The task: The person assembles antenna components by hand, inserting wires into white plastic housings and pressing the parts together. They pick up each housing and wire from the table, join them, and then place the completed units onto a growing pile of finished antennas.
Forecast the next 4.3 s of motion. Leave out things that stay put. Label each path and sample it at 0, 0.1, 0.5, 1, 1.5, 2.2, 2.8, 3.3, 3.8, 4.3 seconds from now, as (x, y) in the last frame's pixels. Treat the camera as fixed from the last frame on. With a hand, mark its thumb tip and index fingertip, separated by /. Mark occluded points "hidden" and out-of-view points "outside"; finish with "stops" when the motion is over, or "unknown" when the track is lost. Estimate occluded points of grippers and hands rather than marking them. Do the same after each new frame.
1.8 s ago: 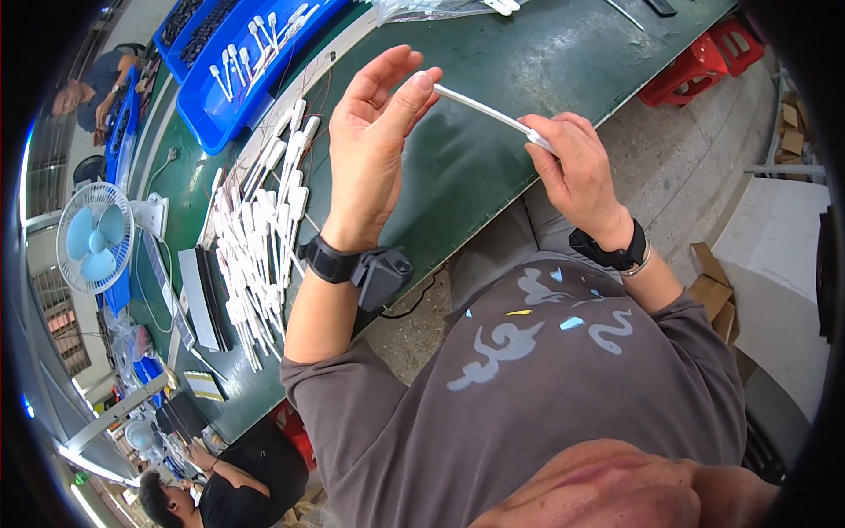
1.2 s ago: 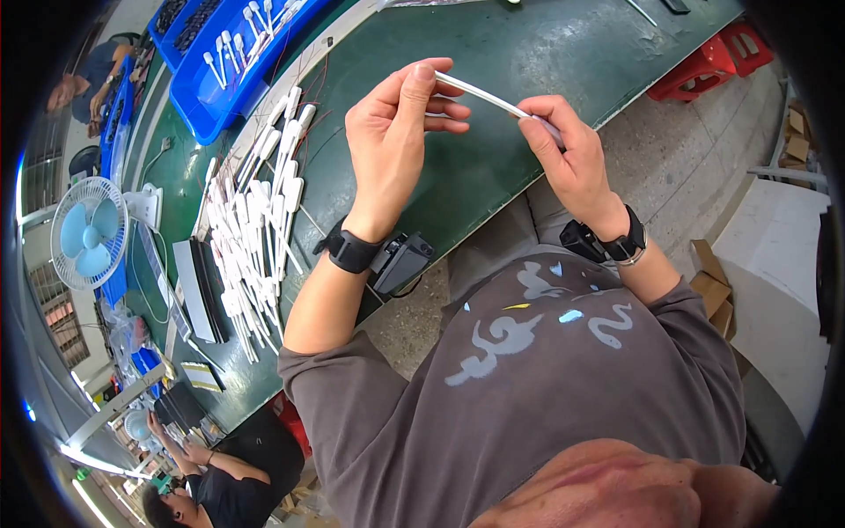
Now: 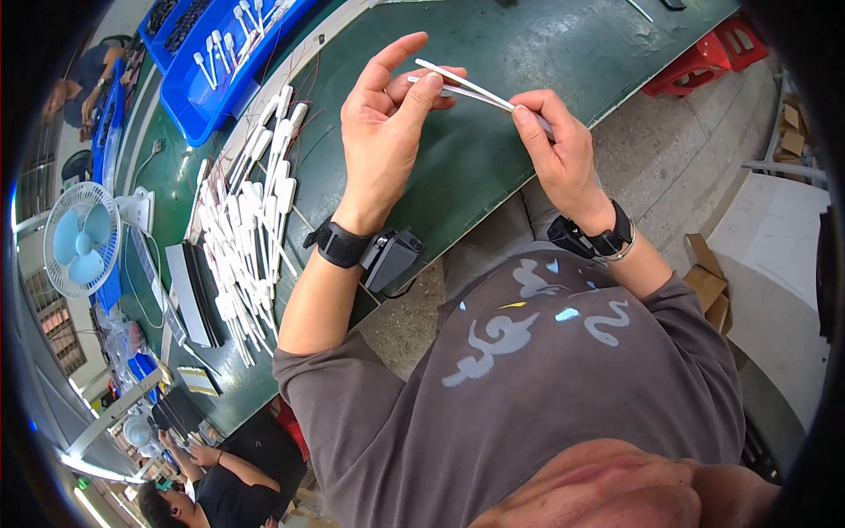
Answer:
white plastic antenna housing: (491, 98) (490, 97) (490, 95) (499, 95) (498, 100) (493, 100) (499, 104) (496, 107) (497, 108) (506, 108)
left hand: (436, 75)/(425, 39) (435, 75)/(422, 38) (436, 72)/(425, 33) (434, 75)/(440, 63) (435, 76)/(439, 69) (428, 72)/(432, 52) (444, 81)/(444, 48) (441, 87)/(454, 66) (435, 81)/(455, 66) (455, 87)/(465, 61)

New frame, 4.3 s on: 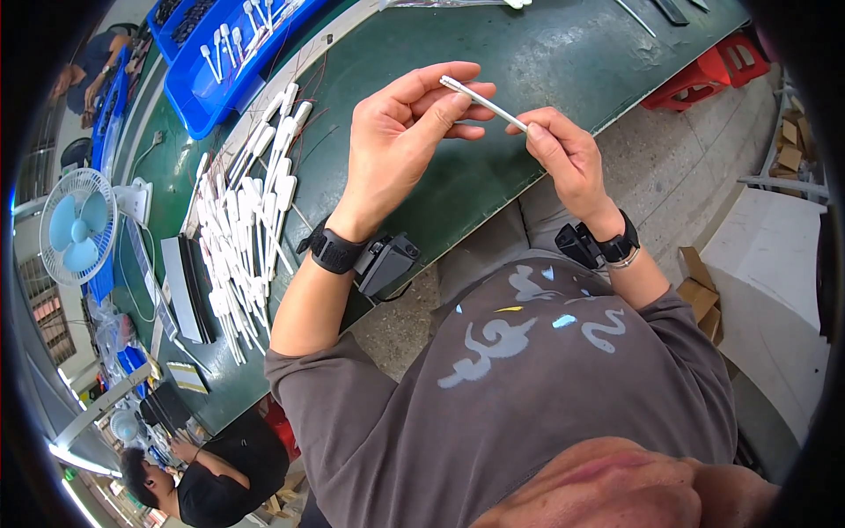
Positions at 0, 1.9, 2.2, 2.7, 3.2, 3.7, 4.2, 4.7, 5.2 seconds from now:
white plastic antenna housing: (508, 116) (527, 139) (529, 144) (532, 181) (520, 133) (508, 138) (466, 96) (483, 109) (509, 97)
left hand: (461, 93)/(471, 69) (478, 132)/(477, 121) (484, 143)/(477, 133) (482, 113)/(479, 137) (509, 136)/(496, 144) (507, 157)/(497, 153) (467, 95)/(480, 101) (481, 102)/(495, 109) (489, 104)/(491, 108)
right hand: (533, 128)/(513, 129) (550, 147)/(543, 143) (547, 154)/(541, 148) (515, 136)/(498, 161) (534, 93)/(501, 93) (539, 93)/(506, 84) (501, 118)/(470, 122) (512, 130)/(498, 158) (513, 133)/(477, 137)

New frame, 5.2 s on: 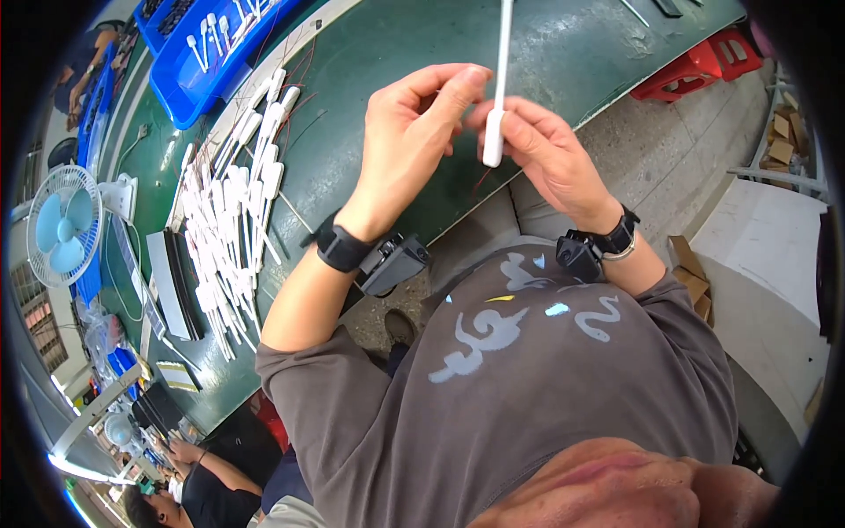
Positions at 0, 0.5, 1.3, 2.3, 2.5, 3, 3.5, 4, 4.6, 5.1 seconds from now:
white plastic antenna housing: (500, 82) (588, 120) (598, 123) (588, 114) (584, 113) (544, 86) (559, 142) (562, 224) (551, 164) (561, 123)
left hand: (480, 89)/(481, 93) (519, 148)/(504, 116) (524, 151)/(510, 125) (515, 139)/(504, 121) (514, 139)/(502, 121) (500, 121)/(490, 103) (526, 160)/(520, 136) (544, 236)/(544, 209) (523, 193)/(522, 167) (513, 148)/(505, 120)
right hand: (505, 118)/(467, 122) (539, 142)/(524, 106) (557, 144)/(551, 117) (555, 134)/(532, 98) (555, 135)/(530, 101) (568, 152)/(565, 129) (527, 162)/(523, 95) (529, 276)/(522, 175) (518, 213)/(505, 146) (566, 134)/(550, 108)

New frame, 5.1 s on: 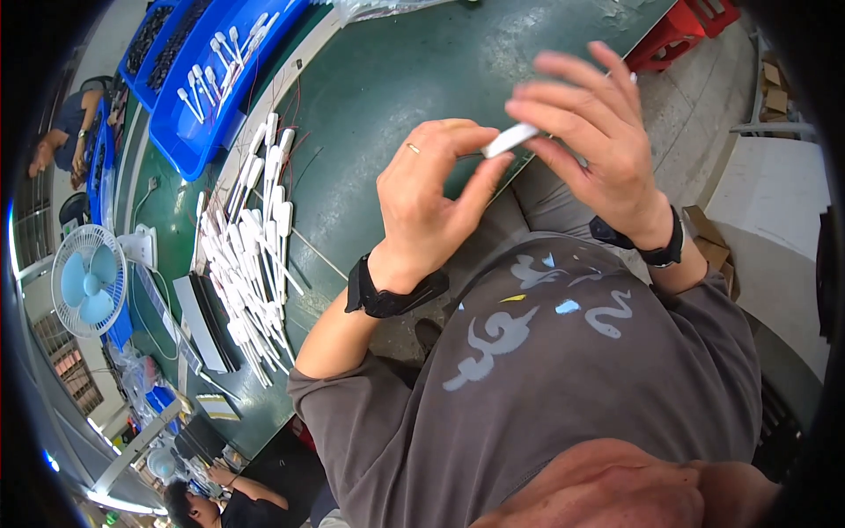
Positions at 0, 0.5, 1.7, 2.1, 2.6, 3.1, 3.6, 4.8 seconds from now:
white plastic antenna housing: (541, 123) (575, 104) (535, 100) (404, 249) hidden hidden hidden hidden
left hand: (499, 155)/(486, 131) (492, 154)/(479, 133) (473, 155)/(456, 148) (362, 183)/(394, 192) (219, 241)/(214, 252) (214, 62)/(207, 69) (224, 33)/(221, 38) (482, 97)/(514, 75)
right hand: (549, 133)/(527, 111) (535, 129)/(509, 111) (523, 115)/(500, 107) (414, 220)/(380, 232) (452, 136)/(433, 128) (452, 113)/(438, 114) (458, 110)/(443, 112) (536, 103)/(501, 95)

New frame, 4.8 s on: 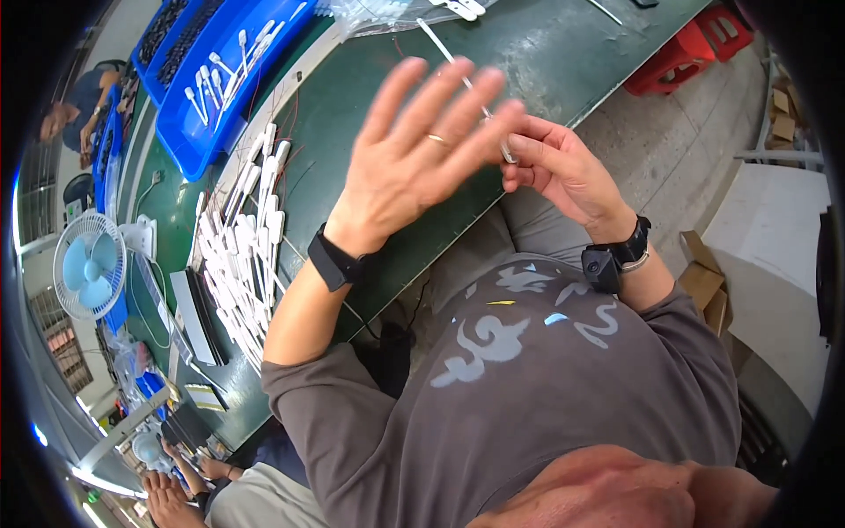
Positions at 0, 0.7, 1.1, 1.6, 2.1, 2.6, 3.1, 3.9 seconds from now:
white antenna housing with red wire: (471, 90) (489, 109) (492, 122) (510, 130) (498, 122) (509, 131) (484, 157) (479, 203)
left hand: (463, 128)/(494, 108) (491, 159)/(496, 149) (489, 160)/(498, 156) (495, 166)/(504, 155) (491, 160)/(498, 149) (492, 160)/(497, 150) (456, 128)/(469, 121) (490, 171)/(503, 158)
right hand: (519, 134)/(487, 123) (507, 171)/(505, 153) (520, 160)/(514, 149) (511, 124)/(518, 115) (504, 127)/(495, 119) (528, 139)/(521, 128) (509, 157)/(506, 151) (509, 149)/(508, 142)

